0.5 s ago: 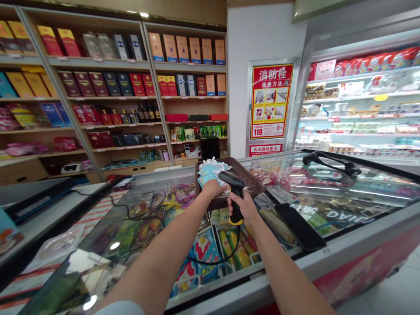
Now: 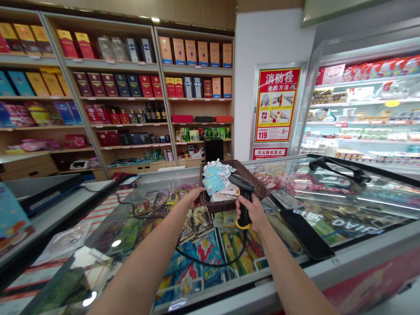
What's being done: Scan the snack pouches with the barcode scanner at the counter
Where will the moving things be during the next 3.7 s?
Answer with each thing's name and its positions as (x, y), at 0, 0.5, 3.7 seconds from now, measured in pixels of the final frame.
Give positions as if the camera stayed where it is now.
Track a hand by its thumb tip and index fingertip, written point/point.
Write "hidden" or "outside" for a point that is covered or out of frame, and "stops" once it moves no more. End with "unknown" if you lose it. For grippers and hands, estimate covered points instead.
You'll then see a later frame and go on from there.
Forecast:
brown wicker tray: (233, 184) (231, 182) (224, 184)
left hand: (208, 188)/(208, 195) (237, 199)/(238, 206) unknown

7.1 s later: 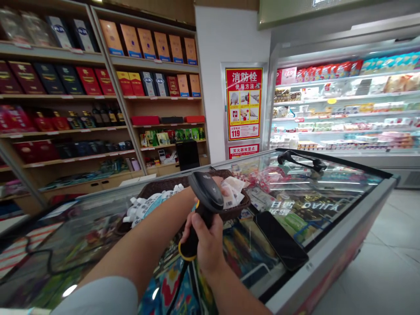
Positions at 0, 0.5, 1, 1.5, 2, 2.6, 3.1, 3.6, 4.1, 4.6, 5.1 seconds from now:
black and yellow barcode scanner: (206, 201) (204, 200) (203, 201) (205, 201) (198, 207) (199, 207) (186, 217) (188, 232) (169, 222) (172, 229) (172, 230)
blue spouted pouch: hidden hidden hidden (168, 206) (162, 193) (170, 178) (158, 213) (154, 217) (146, 214) (140, 215) (142, 215)
right hand: (194, 213)/(192, 222) (193, 212)/(194, 218) (193, 211)/(195, 216) (195, 209)/(199, 211) (189, 215)/(194, 212) (189, 217)/(194, 216) (179, 228)/(183, 221) (180, 250)/(187, 242) (160, 239)/(171, 230) (162, 244)/(174, 238) (162, 246)/(173, 240)

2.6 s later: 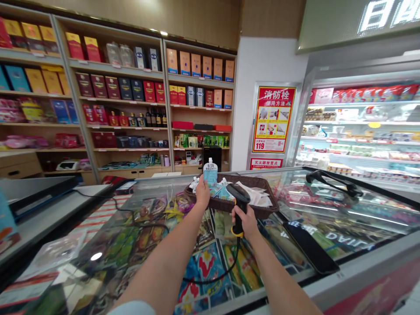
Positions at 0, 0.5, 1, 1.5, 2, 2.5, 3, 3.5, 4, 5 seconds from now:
black and yellow barcode scanner: (240, 199) (230, 205) (232, 217) (219, 206) (219, 212) (218, 213) (184, 217) (86, 259) (142, 225) (245, 196)
blue spouted pouch: (210, 174) (199, 200) (196, 204) (190, 200) (187, 199) (187, 199) (154, 205) (52, 255) stops
left hand: (205, 181)/(206, 175) (199, 207)/(193, 199) (191, 207)/(193, 204) (185, 200)/(187, 198) (180, 198)/(183, 198) (181, 198)/(183, 198) (148, 205)/(150, 205) (35, 258)/(44, 247) (95, 223)/(99, 217) (209, 186)/(199, 179)
right hand: (234, 206)/(234, 207) (227, 211)/(226, 208) (228, 227)/(228, 225) (215, 215)/(217, 213) (214, 220)/(218, 220) (213, 222)/(217, 222) (177, 225)/(185, 228) (64, 277)/(90, 267) (130, 237)/(140, 235) (241, 200)/(242, 204)

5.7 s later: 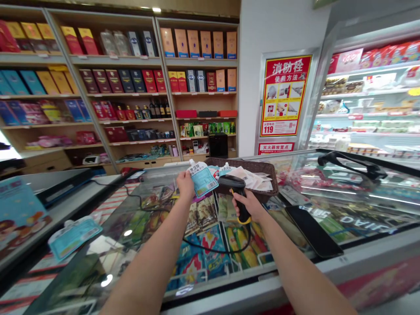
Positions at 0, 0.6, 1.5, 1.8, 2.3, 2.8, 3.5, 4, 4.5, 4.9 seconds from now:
black and yellow barcode scanner: (236, 188) (230, 195) (184, 202) (134, 222) (137, 219) (220, 187) (246, 179) (236, 186) (231, 193) (232, 194)
blue spouted pouch: (202, 179) (200, 183) (140, 203) (80, 232) (44, 268) stops
blue spouted pouch: hidden hidden hidden hidden hidden hidden (223, 172) (202, 170) (204, 178) (203, 179)
left hand: (188, 169)/(192, 172) (188, 175)/(192, 178) (129, 193)/(135, 194) (68, 219)/(77, 221) (88, 211)/(90, 206) (203, 181)/(204, 181) (221, 170)/(220, 171) (190, 173)/(192, 175) (192, 180)/(193, 183) (191, 182)/(193, 183)
right hand: (232, 193)/(232, 193) (226, 203)/(231, 203) (176, 211)/(185, 211) (123, 236)/(138, 231) (126, 233)/(142, 230) (215, 193)/(218, 192) (238, 182)/(242, 185) (231, 191)/(232, 192) (227, 199)/(230, 199) (226, 200)/(231, 200)

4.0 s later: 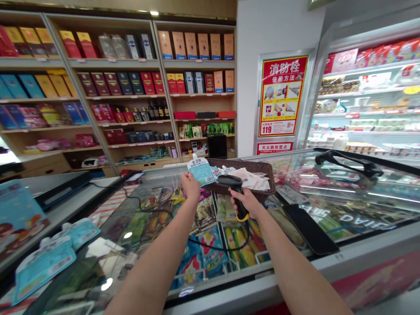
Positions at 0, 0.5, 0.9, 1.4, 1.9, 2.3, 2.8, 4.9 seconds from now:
black and yellow barcode scanner: (234, 186) (229, 193) (229, 194) (196, 199) (110, 233) (132, 218) (217, 184) (217, 194)
blue spouted pouch: (201, 171) (201, 179) (201, 180) (158, 188) (63, 242) (59, 249) stops
red and white spouted pouch: hidden hidden hidden hidden hidden hidden (196, 173) (188, 187)
left hand: (189, 174)/(190, 176) (190, 181)/(192, 183) (190, 182)/(192, 184) (146, 192)/(148, 193) (39, 243)/(41, 244) (84, 223)/(87, 217) (195, 178)/(192, 180) (182, 179)/(178, 181)
right hand: (229, 191)/(230, 192) (225, 199)/(228, 199) (224, 200)/(229, 200) (191, 207)/(199, 208) (97, 246)/(116, 240) (120, 230)/(135, 226) (209, 190)/(214, 191) (212, 201)/(220, 202)

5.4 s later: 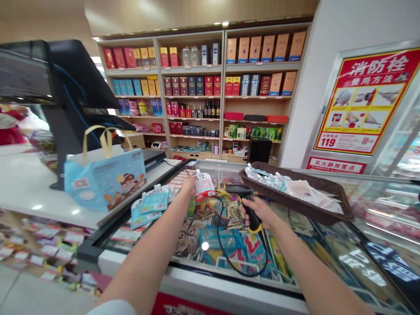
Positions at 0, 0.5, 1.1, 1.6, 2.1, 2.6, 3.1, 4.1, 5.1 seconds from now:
black and yellow barcode scanner: (244, 195) (187, 201) (230, 192) (303, 190) (314, 190) (312, 190) (303, 192) (286, 201) (198, 198)
red and white spouted pouch: (204, 185) (141, 209) (134, 222) stops
pale pink and white pouch: hidden hidden hidden hidden (289, 188) (284, 181) (260, 178) (252, 184) (153, 192)
left hand: (199, 174)/(195, 176) (146, 192)/(143, 192) (191, 180)/(192, 178) (275, 185)/(273, 187) (293, 187)/(288, 184) (286, 184)/(287, 182) (250, 177)/(249, 178) (242, 183)/(243, 184) (143, 192)/(143, 187)
right hand: (239, 200)/(243, 204) (180, 208)/(188, 209) (224, 197)/(227, 199) (294, 191)/(295, 195) (305, 189)/(307, 194) (302, 191)/(304, 195) (295, 194)/(296, 198) (281, 207)/(284, 208) (193, 205)/(199, 206)

